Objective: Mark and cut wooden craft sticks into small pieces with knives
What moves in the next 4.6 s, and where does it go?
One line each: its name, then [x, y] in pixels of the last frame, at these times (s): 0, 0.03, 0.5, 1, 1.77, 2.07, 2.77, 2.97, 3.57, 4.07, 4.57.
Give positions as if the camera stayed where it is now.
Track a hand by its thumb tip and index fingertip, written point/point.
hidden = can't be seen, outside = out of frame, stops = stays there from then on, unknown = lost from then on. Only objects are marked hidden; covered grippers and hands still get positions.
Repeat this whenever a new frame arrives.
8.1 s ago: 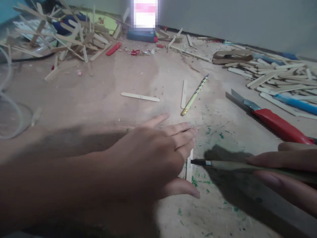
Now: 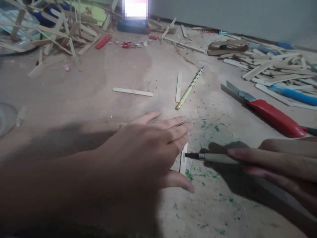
wooden-handled carving knife: [230, 159] [230, 159] [230, 158] [227, 156] [238, 150] [244, 140] [241, 144] [241, 145] [228, 156] [223, 159] [221, 158]
wooden craft stick: [184, 158] [184, 158] [184, 158] [184, 158] [182, 150] [179, 141] [187, 161] [187, 156] stops
left hand: [192, 190]/[189, 138] [192, 190]/[189, 138] [191, 191]/[188, 138] [192, 189]/[190, 137] [176, 175]/[194, 126] [172, 162]/[157, 150] [165, 150]/[159, 165] [171, 150]/[162, 164] [166, 150]/[157, 164] [168, 150]/[158, 164] [165, 152]/[156, 163]
right hand: [253, 179]/[229, 153] [253, 179]/[229, 153] [248, 171]/[223, 151] [248, 161]/[221, 147] [246, 152]/[228, 148] [248, 149]/[226, 141] unknown

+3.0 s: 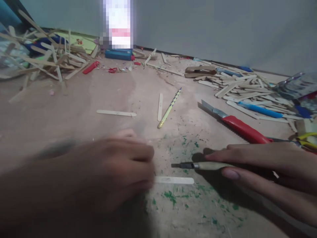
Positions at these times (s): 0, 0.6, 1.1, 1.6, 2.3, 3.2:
wooden-handled carving knife: [216, 166] [207, 177] [203, 180] [201, 180] [199, 182] hidden
left hand: [152, 175]/[146, 190] [149, 174]/[139, 191] stops
right hand: [220, 172]/[198, 161] [215, 186]/[190, 171] [212, 189]/[186, 173] [211, 184]/[183, 175] [211, 186]/[182, 174] unknown

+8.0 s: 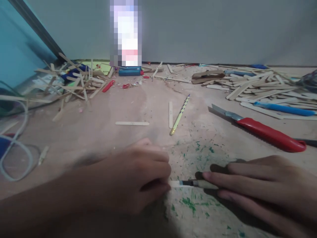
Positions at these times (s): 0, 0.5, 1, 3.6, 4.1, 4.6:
wooden-handled carving knife: hidden hidden [214, 180] hidden hidden [217, 187]
left hand: [167, 183]/[159, 194] [165, 181]/[159, 193] [168, 181]/[155, 192] [188, 201]/[190, 163] [189, 199]/[191, 160] [189, 198]/[193, 160]

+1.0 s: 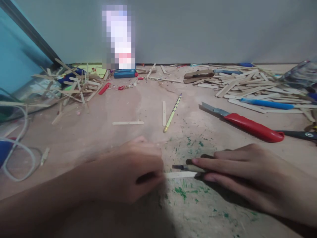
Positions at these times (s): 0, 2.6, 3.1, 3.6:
wooden-handled carving knife: [200, 170] hidden hidden [202, 176]
left hand: [161, 174]/[150, 184] [179, 191]/[182, 158] [181, 189]/[182, 155] [180, 188]/[184, 155]

